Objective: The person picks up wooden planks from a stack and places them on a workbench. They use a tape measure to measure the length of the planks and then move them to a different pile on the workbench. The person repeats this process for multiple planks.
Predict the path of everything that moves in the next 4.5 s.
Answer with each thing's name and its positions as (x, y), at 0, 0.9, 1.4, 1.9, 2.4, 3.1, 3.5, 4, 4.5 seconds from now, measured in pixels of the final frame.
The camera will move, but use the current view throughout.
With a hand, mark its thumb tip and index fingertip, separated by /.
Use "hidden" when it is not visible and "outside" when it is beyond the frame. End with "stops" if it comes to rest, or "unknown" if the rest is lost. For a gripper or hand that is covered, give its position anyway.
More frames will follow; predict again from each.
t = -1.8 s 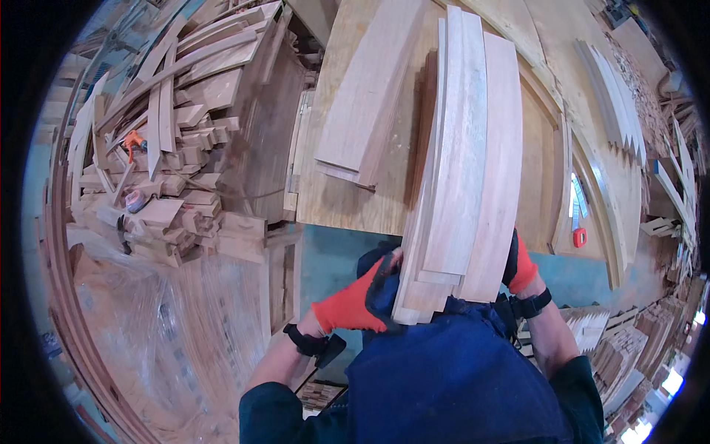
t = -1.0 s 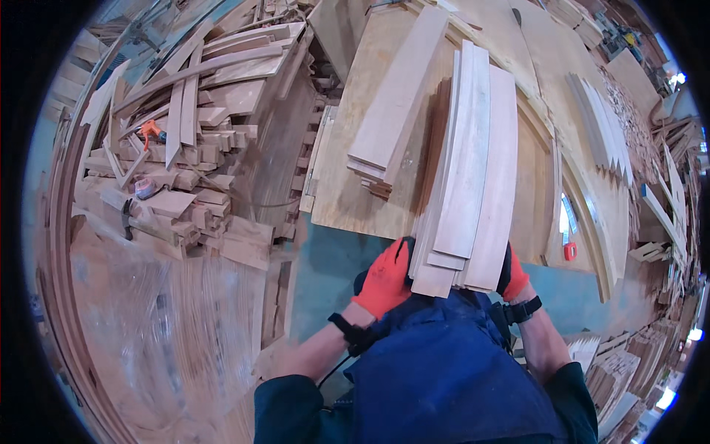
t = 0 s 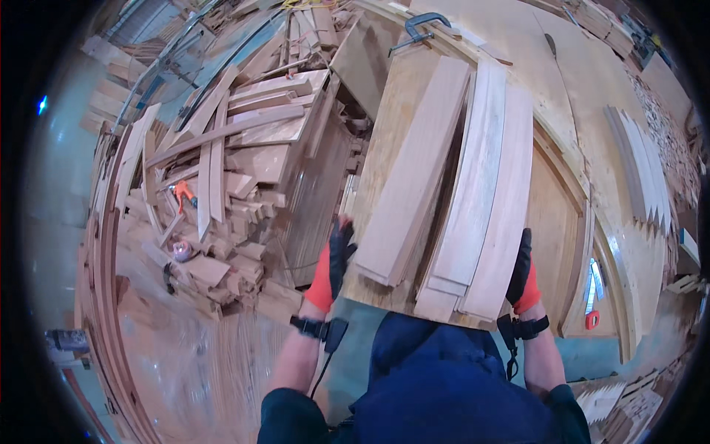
wide stack of pale planks: (488, 194) (467, 181) (457, 187) hidden hidden hidden hidden hidden hidden
narrow stack of tan planks: (413, 172) (415, 176) (383, 145) hidden hidden hidden hidden hidden hidden
left hand: (342, 236)/(347, 221) (378, 226)/(384, 211) (351, 290)/(356, 279) (469, 372)/(471, 360) (522, 399)/(526, 391) (541, 431)/(542, 423) outside outside outside
right hand: (527, 234)/(501, 222) (504, 249)/(487, 240) (470, 347)/(473, 333) (453, 422)/(450, 417) outside (428, 433)/(422, 425) outside outside outside

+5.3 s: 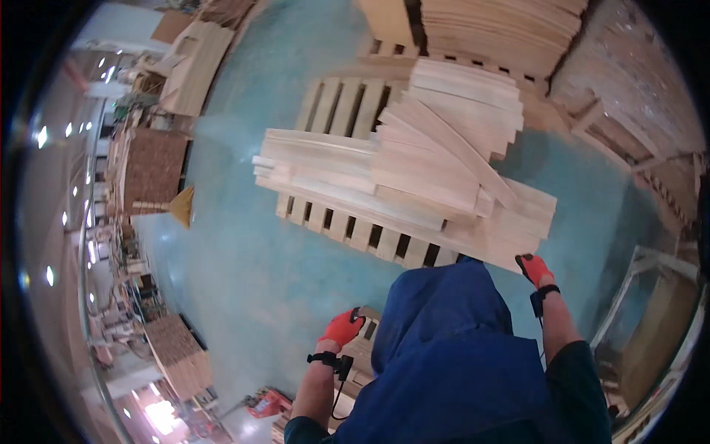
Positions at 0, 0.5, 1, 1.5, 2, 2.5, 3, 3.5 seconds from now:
bundle of short planks: (427, 209) (427, 209) (427, 209) (408, 216) (398, 223) (424, 199) (421, 207) (429, 210)
left hand: (362, 318)/(357, 313) (378, 230)/(367, 220) (387, 238)/(381, 232) (390, 224)/(388, 223) (393, 223)/(393, 224) (347, 176)/(344, 174) (364, 186)/(355, 171) (379, 195)/(375, 178)
right hand: (517, 257)/(521, 261) (499, 255)/(500, 252) (483, 242)/(485, 236) (468, 235)/(468, 228) (458, 240)/(461, 235) (508, 220)/(508, 222) (497, 231)/(499, 225) (503, 224)/(497, 222)

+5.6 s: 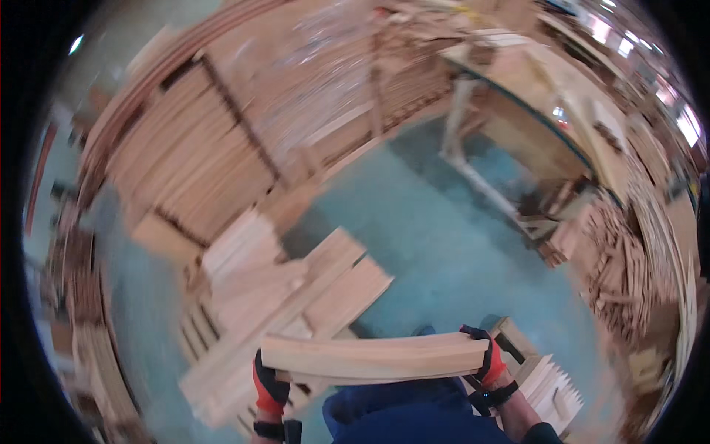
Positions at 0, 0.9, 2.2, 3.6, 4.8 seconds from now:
bundle of short planks: (377, 357) (522, 183) (518, 83) (528, 75) (520, 78)
left hand: (281, 360)/(277, 348) (461, 148)/(459, 139) (482, 73)/(475, 77) (520, 75)/(504, 69) (502, 74)/(494, 78)
right hand: (474, 339)/(467, 330) (591, 212)/(581, 210) (560, 84)/(549, 87) (536, 74)/(529, 79) (529, 74)/(526, 79)

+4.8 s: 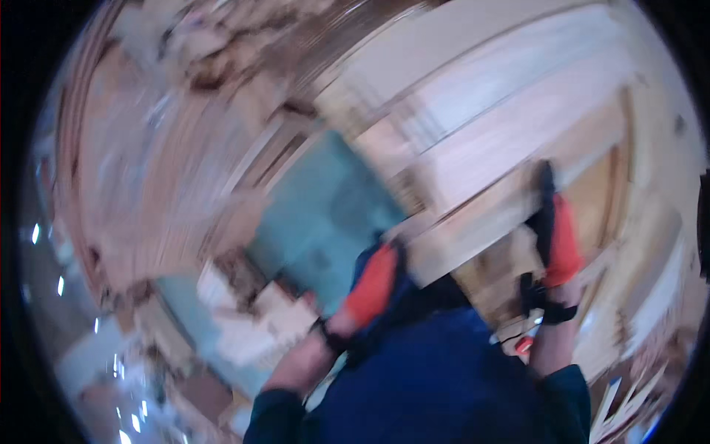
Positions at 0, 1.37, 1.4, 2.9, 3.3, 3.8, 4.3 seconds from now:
long pale planks: hidden (245, 391) (245, 391) (249, 349) (240, 370) (232, 391) (221, 404)
left hand: (400, 260)/(399, 226) (397, 401)/(405, 397) (400, 401)/(409, 397) (335, 430)/(341, 430) (295, 400)/(301, 396) (252, 379)/(254, 376) (243, 391)/(248, 385)
right hand: (547, 195)/(541, 179) (305, 336)/(311, 334) (302, 338)/(309, 336) (273, 324)/(276, 322) (266, 365)/(269, 360) (267, 400)/(265, 390) (273, 417)/(269, 401)

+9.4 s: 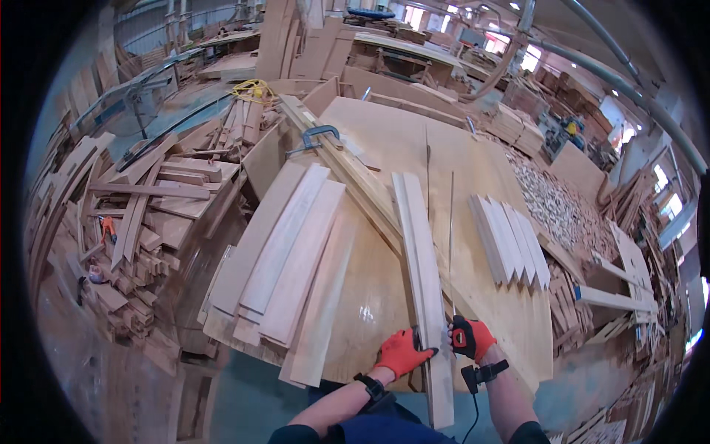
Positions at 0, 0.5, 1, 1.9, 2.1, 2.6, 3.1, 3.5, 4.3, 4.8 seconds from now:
long pale planks: (425, 283) (424, 281) (423, 284) (429, 285) (417, 305) (421, 325) (423, 329) (422, 326) (426, 305) (424, 303)
red tape measure: (459, 337) (447, 323) (448, 323) (449, 326) (447, 364) outside (434, 443) (434, 442) (431, 442) (433, 433)
left hand: (432, 352)/(411, 330) (434, 353)/(414, 332) (435, 355)/(414, 334) (435, 354)/(417, 334) (427, 350)/(410, 331) (421, 344)/(415, 327) (422, 341)/(418, 329) (420, 340)/(415, 329) (417, 347)/(410, 332) (406, 346)/(402, 323)
right hand: (457, 317)/(452, 328) (446, 304)/(441, 313) (445, 304)/(442, 313) (441, 324)/(444, 327) (450, 349)/(444, 363) outside (436, 442)/outside (436, 441)/outside (430, 438)/(430, 440) (429, 435)/(425, 435)

